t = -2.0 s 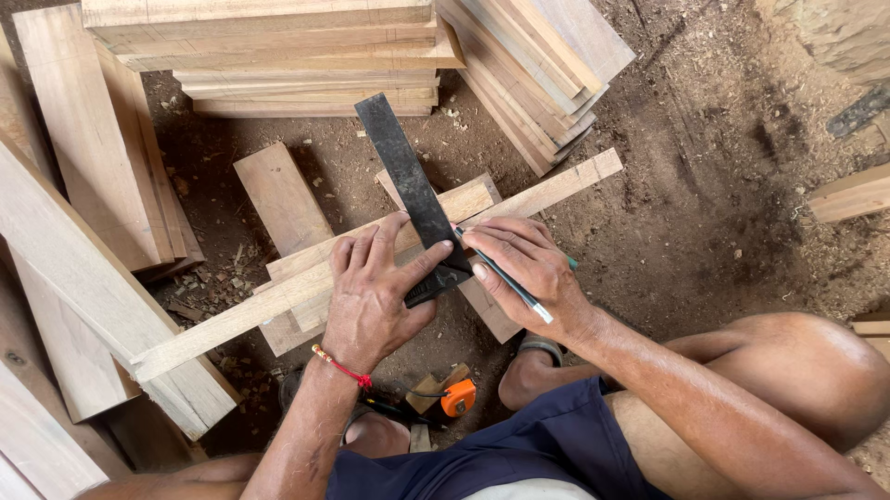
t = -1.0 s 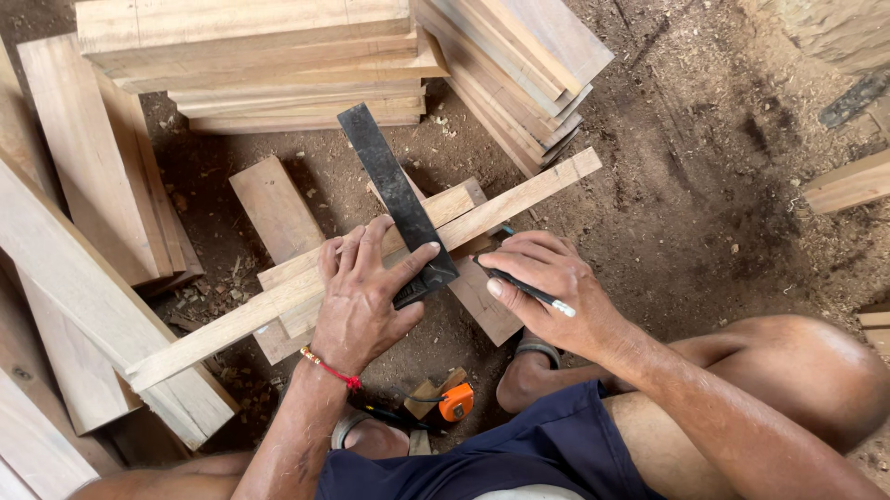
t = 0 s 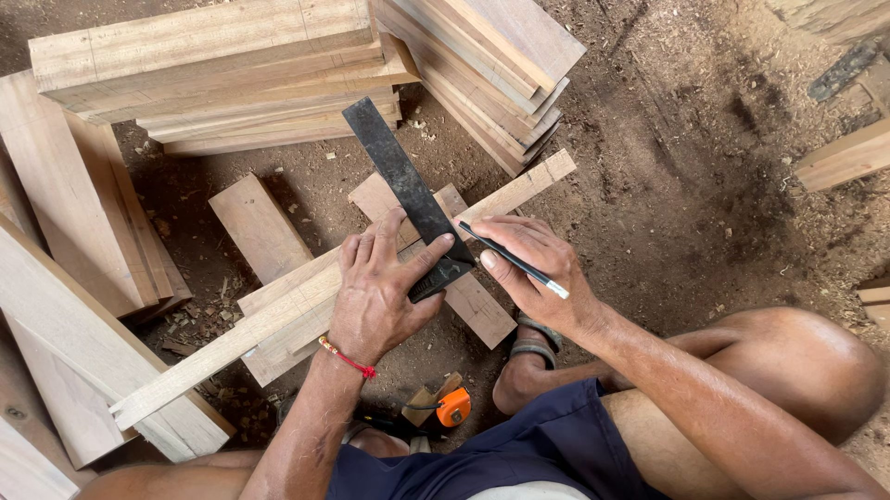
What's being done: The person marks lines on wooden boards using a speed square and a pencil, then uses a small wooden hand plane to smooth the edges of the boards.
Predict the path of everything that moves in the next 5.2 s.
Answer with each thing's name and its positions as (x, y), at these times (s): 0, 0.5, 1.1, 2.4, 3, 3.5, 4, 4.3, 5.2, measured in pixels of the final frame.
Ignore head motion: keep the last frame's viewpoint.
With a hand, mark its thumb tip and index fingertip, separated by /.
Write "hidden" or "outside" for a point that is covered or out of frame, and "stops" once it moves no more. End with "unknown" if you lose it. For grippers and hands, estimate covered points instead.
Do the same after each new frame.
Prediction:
black metal try square: (412, 192) (412, 192) (413, 206) (97, 352) (7, 372) outside (2, 388) (306, 284) (379, 212)
black pencil with white eraser: (515, 260) (508, 262) (549, 229) (379, 235) (366, 215) (353, 255) (382, 273) (434, 214) (534, 309)
pale wooden board: (292, 306) (292, 306) (292, 306) (309, 293) (270, 282) (267, 292) (280, 312) (258, 330) (311, 309)
wooden board with brown stained face: (428, 251) (429, 250) (429, 243) (486, 202) (460, 183) (410, 229) (451, 224) stops
left hand: (439, 296)/(450, 242) (436, 294)/(450, 239) (436, 284)/(426, 254) (220, 353)/(195, 338) (177, 354)/(159, 352) (139, 365)/(106, 370) (168, 370)/(136, 357) (333, 351)/(307, 328) (399, 317)/(410, 259)
right hand: (483, 259)/(476, 230) (479, 264)/(471, 233) (518, 221)/(510, 202) (409, 291)/(363, 243) (378, 220)/(334, 216) (352, 291)/(314, 253) (368, 311)/(348, 274) (432, 272)/(404, 218) (505, 310)/(500, 307)

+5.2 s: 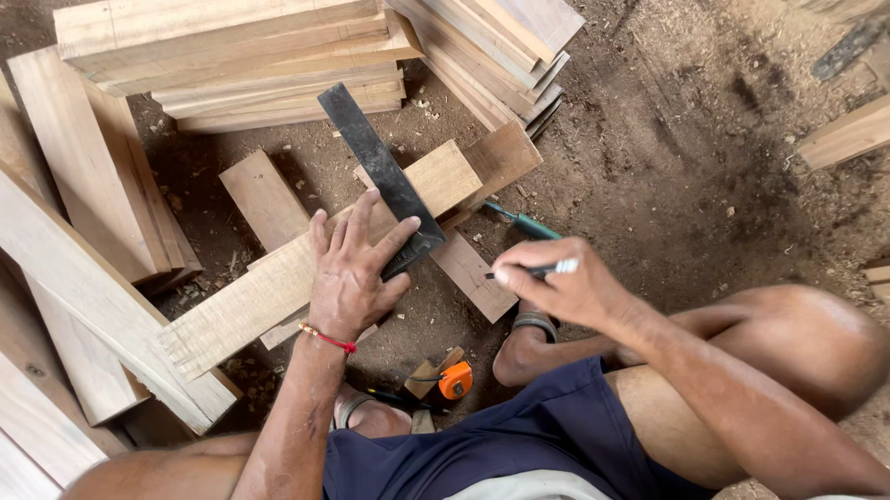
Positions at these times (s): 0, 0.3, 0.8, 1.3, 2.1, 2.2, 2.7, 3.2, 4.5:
black metal try square: (385, 174) (385, 171) (385, 170) (384, 169) (385, 176) (386, 174) (372, 191) (407, 227) (364, 211)
black pencil with white eraser: (533, 271) (515, 268) (525, 251) (500, 249) (461, 223) (490, 246) (472, 224) (416, 339) (266, 305)
left hand: (401, 279)/(414, 220) (401, 280)/(418, 223) (399, 280)/(419, 225) (401, 282)/(419, 224) (403, 283)/(418, 226) (401, 282)/(416, 225) (380, 256)/(362, 226) (398, 292)/(397, 256) (273, 288)/(279, 267)
right hand: (505, 270)/(500, 270) (490, 271)/(483, 257) (505, 250)/(499, 241) (484, 258)/(481, 232) (449, 235)/(442, 204) (468, 260)/(461, 237) (456, 270)/(458, 268) (418, 321)/(423, 280) (449, 266)/(417, 234)

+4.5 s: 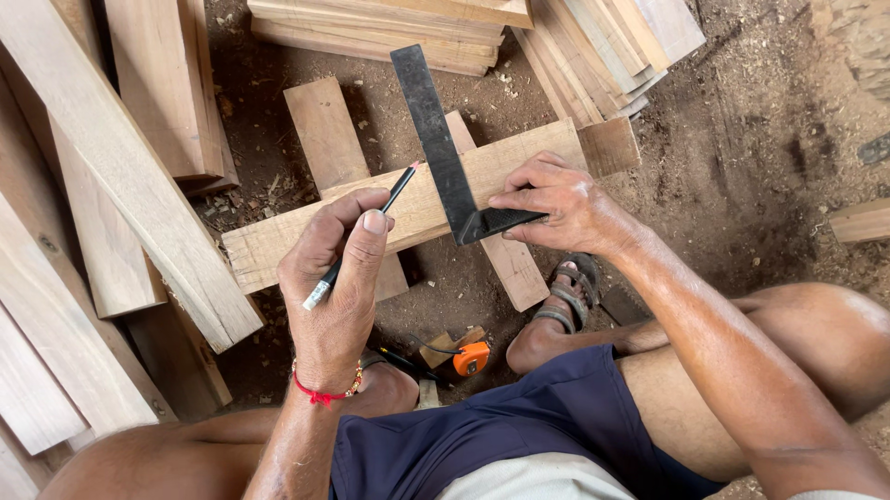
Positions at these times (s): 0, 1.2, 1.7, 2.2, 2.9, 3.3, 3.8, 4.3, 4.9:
black metal try square: (445, 167) (438, 162) (444, 160) (397, 176) (394, 175) (390, 181) (392, 177) (153, 233) (142, 221)
black pencil with white eraser: (362, 233) (414, 228) (412, 296) (315, 253) (357, 250) (367, 248) (388, 278) (222, 312) (215, 296)
pale wooden board: (410, 204) (410, 204) (410, 204) (410, 204) (410, 204) (410, 204) (410, 204) (420, 202) (566, 89)
left hand: (377, 218)/(380, 199) (430, 224)/(416, 185) (429, 282)/(435, 264) (333, 237)/(330, 206) (373, 245)/(364, 209) (381, 240)/(364, 203) (412, 282)/(411, 257) (264, 256)/(256, 229) (233, 230)/(236, 212)
right hand: (514, 243)/(495, 203) (511, 236)/(494, 203) (513, 236)/(493, 200) (470, 256)/(453, 217) (470, 255)/(446, 222) (470, 256)/(447, 226) (451, 257)/(443, 213) (444, 253)/(411, 159) (582, 111)/(544, 76)

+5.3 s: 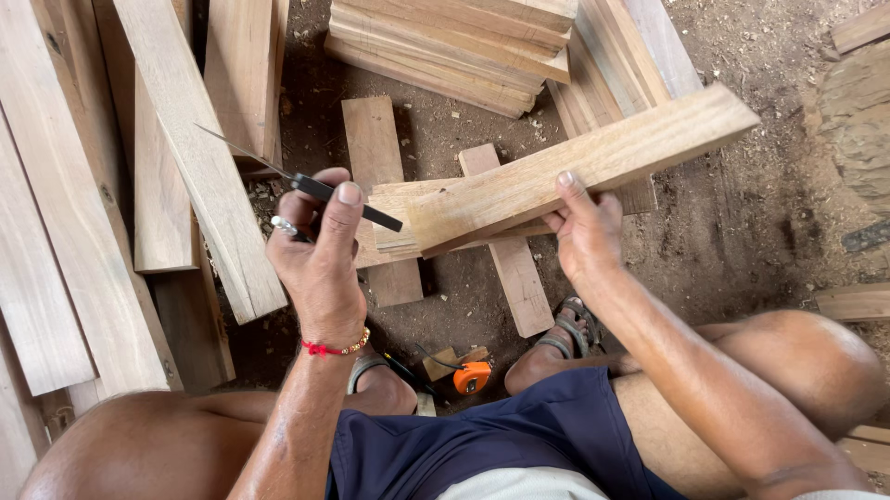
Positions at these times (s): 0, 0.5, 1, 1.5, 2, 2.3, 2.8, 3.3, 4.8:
black metal try square: (285, 174) (385, 203) (409, 190) (448, 195) (435, 195) (435, 196) (433, 196) (430, 194) (491, 189)
black pencil with white eraser: (303, 237) (386, 252) (406, 249) (329, 218) (356, 229) (379, 228) (391, 228) (401, 245) (497, 273)
pale wooden board: (570, 169) (535, 209) (527, 201) stops
left hand: (348, 190)/(342, 183) (431, 232)/(417, 227) (457, 250)/(450, 223) (367, 208)/(387, 194) (361, 200)/(383, 197) (398, 213)/(397, 196) (407, 219)/(400, 199) (411, 240)/(404, 213) (541, 285)/(531, 213)
right hand: (565, 177)/(575, 177) (529, 225)/(519, 248) (486, 270)/(487, 234) (507, 272)/(501, 231) (498, 274)/(490, 235) (498, 272)/(490, 233) (496, 272)/(488, 233) (497, 269)/(486, 234) (493, 304)/(493, 287)

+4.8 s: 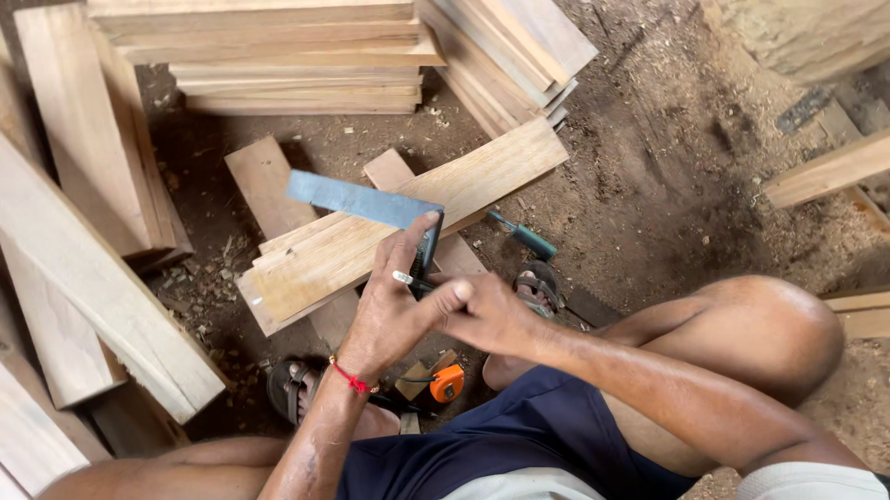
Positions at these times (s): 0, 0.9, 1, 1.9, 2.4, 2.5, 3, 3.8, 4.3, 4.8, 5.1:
black metal try square: (382, 207) (388, 196) (389, 191) (399, 188) (398, 185) (400, 188) (403, 190) (103, 242) (268, 192) (371, 185) (292, 180)
black pencil with white eraser: (421, 286) (627, 161) (625, 163) (522, 256) (504, 259) (499, 261) (503, 253) (467, 181) (573, 77) (639, 80) (679, 78)
pale wooden board: (424, 206) (424, 206) (424, 206) (424, 206) (424, 206) (424, 206) (424, 206) (444, 202) (542, 97) (593, 93) (633, 82)
wooden board with brown stained face: (313, 231) (313, 231) (313, 231) (313, 231) (313, 231) (313, 231) (313, 231) (313, 231) (437, 219) (424, 224) (369, 198)
left hand: (462, 289)/(433, 218) (397, 295)/(420, 244) (396, 295)/(418, 245) (402, 298)/(429, 241) (398, 297)/(429, 243) (399, 297)/(430, 243) (401, 296)/(429, 243) (269, 276)/(248, 264) (352, 263)/(311, 241) (387, 278)/(363, 232) (345, 260)/(302, 236)
right hand: (430, 316)/(428, 297) (612, 158)/(568, 180) (617, 155)/(566, 186) (486, 254)/(487, 246) (475, 262)/(470, 239) (471, 260)/(465, 234) (473, 261)/(464, 243) (475, 236)/(445, 162) (547, 140)/(561, 63) (596, 146)/(626, 68) (618, 132)/(677, 66)

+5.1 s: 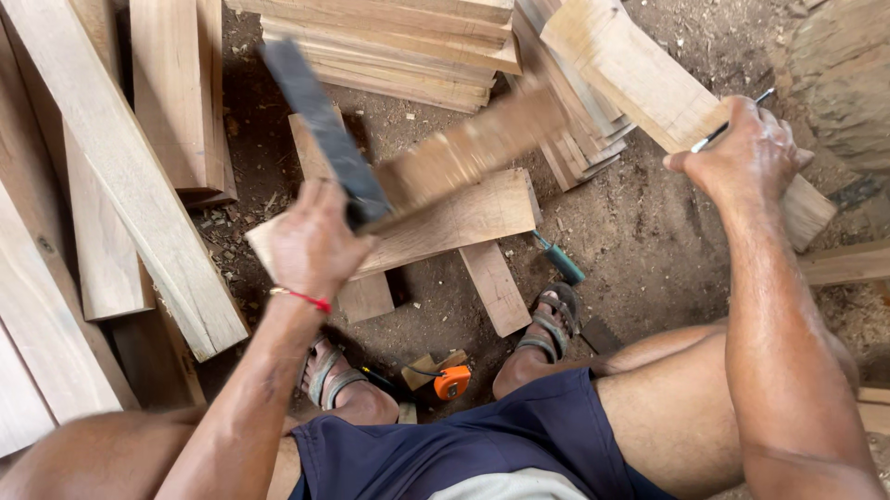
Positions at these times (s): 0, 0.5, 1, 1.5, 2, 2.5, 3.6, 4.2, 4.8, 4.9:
black metal try square: (338, 150) (195, 101) (350, 152) (416, 175) (410, 187) (411, 182) stops
black pencil with white eraser: (731, 122) (517, 176) (667, 186) (680, 189) (665, 183) (589, 253) (496, 276) (479, 272) (501, 282) (525, 265)
pale wooden board: (684, 118) (481, 191) (462, 235) stops
wooden board with brown stained face: (410, 181) (322, 99) (424, 208) (440, 208) stops
left hand: (372, 238)/(336, 205) (303, 205)/(234, 156) (365, 253)/(350, 213) (410, 266)/(414, 226) (397, 283)/(417, 241) (398, 284)/(422, 233) (401, 279)/(428, 231) (399, 278)/(427, 232) (393, 262)/(428, 225) (400, 244)/(423, 211)
right hand: (660, 164)/(731, 110) (514, 214)/(506, 158) (619, 185)/(644, 167) (636, 207)/(657, 175) (622, 208)/(639, 162) (564, 243)/(548, 223) (483, 278)/(484, 251) (466, 279)/(470, 248) (482, 286)/(483, 266) (500, 266)/(502, 247)

